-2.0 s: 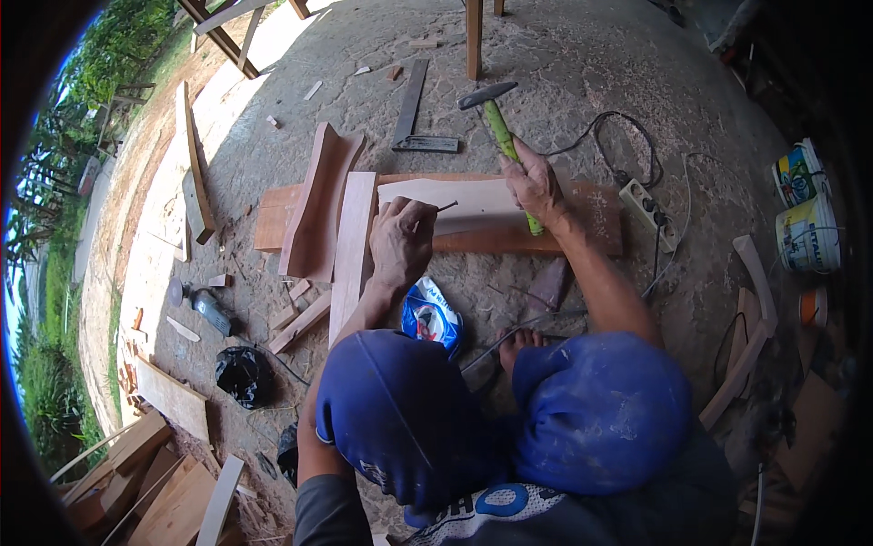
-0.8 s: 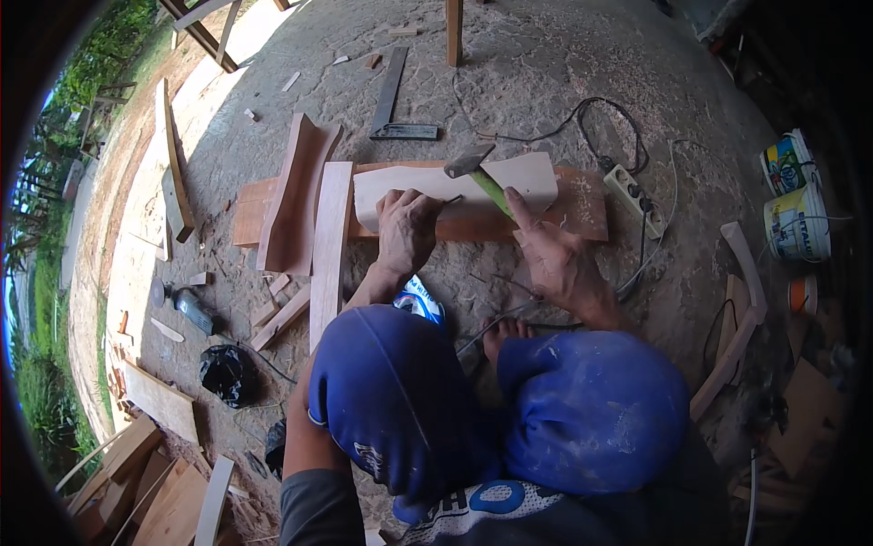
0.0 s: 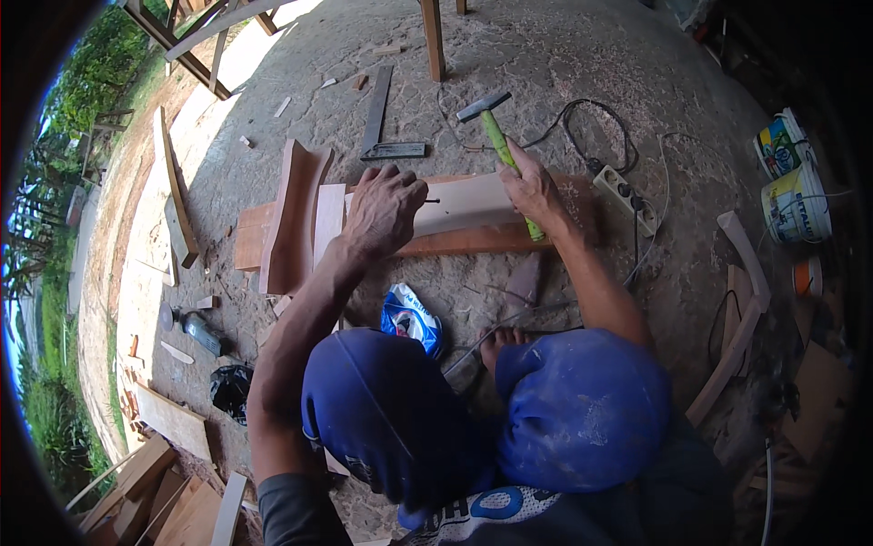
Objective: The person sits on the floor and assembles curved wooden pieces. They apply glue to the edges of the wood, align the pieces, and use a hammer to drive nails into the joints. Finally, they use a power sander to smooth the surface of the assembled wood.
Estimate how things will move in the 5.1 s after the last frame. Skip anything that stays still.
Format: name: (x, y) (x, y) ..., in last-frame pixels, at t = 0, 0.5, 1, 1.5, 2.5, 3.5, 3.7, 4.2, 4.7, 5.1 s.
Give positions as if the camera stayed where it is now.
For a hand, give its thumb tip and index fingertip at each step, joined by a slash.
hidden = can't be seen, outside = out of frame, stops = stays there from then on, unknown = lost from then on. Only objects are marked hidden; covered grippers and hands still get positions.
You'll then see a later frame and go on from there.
hammer with green handle: (498, 143) (555, 159) (550, 221) (598, 205) (531, 319) hidden hidden (553, 318) hidden hidden
pale curved wooden assembly: (443, 205) (443, 205) (443, 205) (443, 205) (443, 205) (506, 227) (509, 219) (484, 206) (457, 212) (439, 225)
long steel nail: (430, 201) (488, 195) (503, 205) (504, 204) (482, 196) (488, 155) (457, 172) hidden hidden hidden
left hand: (414, 197)/(419, 195) (471, 205)/(478, 196) (480, 210)/(489, 202) (482, 209)/(489, 203) (463, 196)/(463, 190) (459, 172)/(457, 173) (448, 189)/(451, 194) (488, 229)/(478, 165) (448, 238)/(434, 162) (459, 229)/(448, 157)
right hand: (502, 165)/(503, 133) (552, 188)/(555, 156) (565, 263)/(567, 220) (588, 257)/(607, 210) (536, 337)/(540, 309) (522, 205)/(510, 196) (552, 197)/(535, 189) (520, 185)/(504, 170) (535, 144)/(540, 118) (526, 135)/(532, 99)

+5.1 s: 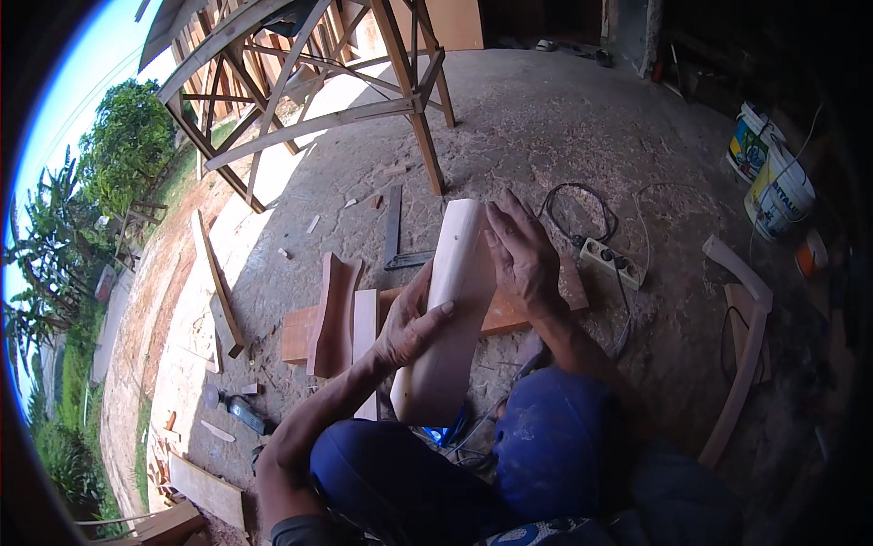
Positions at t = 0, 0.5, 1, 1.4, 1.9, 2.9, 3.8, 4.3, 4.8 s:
pale curved wooden assembly: (449, 311) (431, 283) (407, 274) (435, 263) (425, 275) (420, 302) (494, 284) (492, 277) (468, 297)
left hand: (457, 307)/(447, 258) (402, 257)/(422, 251) (372, 251)/(407, 247) (419, 270)/(419, 239) (409, 254)/(413, 234) (400, 281)/(412, 272) (344, 433)/(347, 424) outside (346, 488)/(333, 482)
right hand: (495, 233)/(495, 205) (431, 317)/(422, 290) (429, 333)/(432, 276) (454, 316)/(443, 280) (455, 324)/(439, 291) (457, 328)/(441, 306) (498, 264)/(508, 273) (507, 252)/(510, 255) (449, 393)/(410, 382)

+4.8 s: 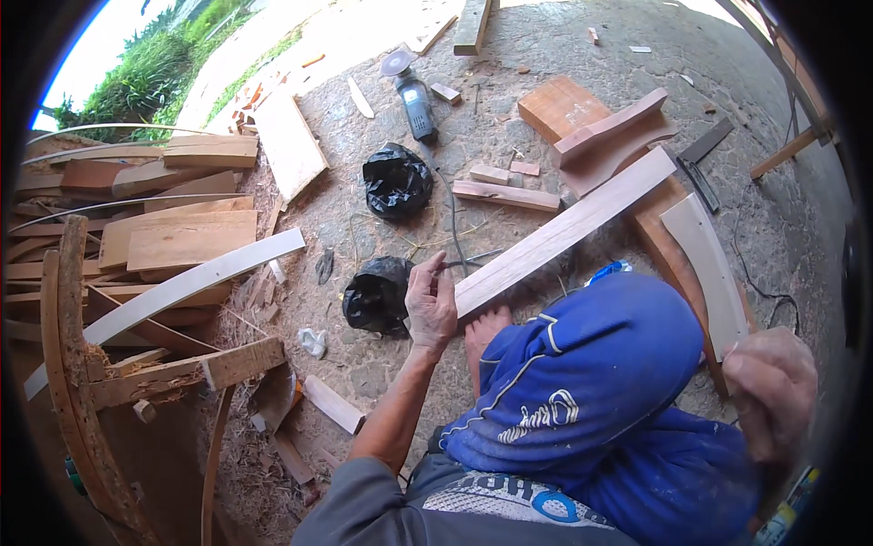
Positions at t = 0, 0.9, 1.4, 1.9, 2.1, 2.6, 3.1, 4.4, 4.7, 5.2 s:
pale curved wooden assembly: (711, 273) (711, 273) (711, 273) (711, 273) (711, 273) (711, 273) (711, 273) (692, 277) (725, 300) (725, 307)
blue angle grinder with sanding disc: (415, 105) (422, 111) (415, 105) (407, 97) (539, 39) (812, 403) (773, 440) (776, 413) (781, 408) (765, 392)
left hand: (445, 274)/(441, 256) (433, 141)/(407, 138) (436, 117)/(423, 117) (394, 133)/(402, 130) (491, 114)/(510, 106) (767, 386)/(773, 330) (730, 434)/(737, 414) (673, 236)/(671, 226) (691, 275)/(691, 264) (685, 293)/(694, 279)

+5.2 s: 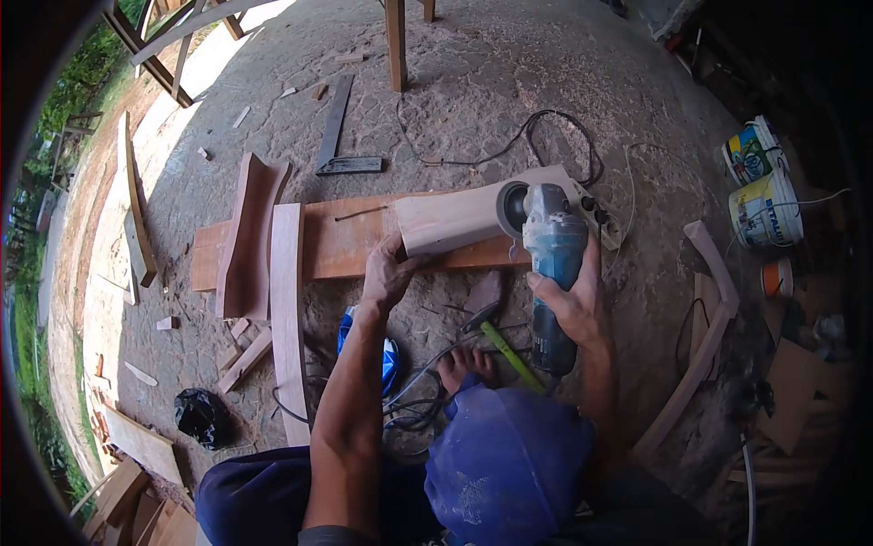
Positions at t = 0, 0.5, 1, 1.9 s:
blue angle grinder with sanding disc: (554, 266) (510, 278) (483, 276) (574, 255)
right hand: (539, 276)/(578, 224) (494, 294)/(539, 221) (469, 299)/(509, 218) (559, 257)/(602, 207)

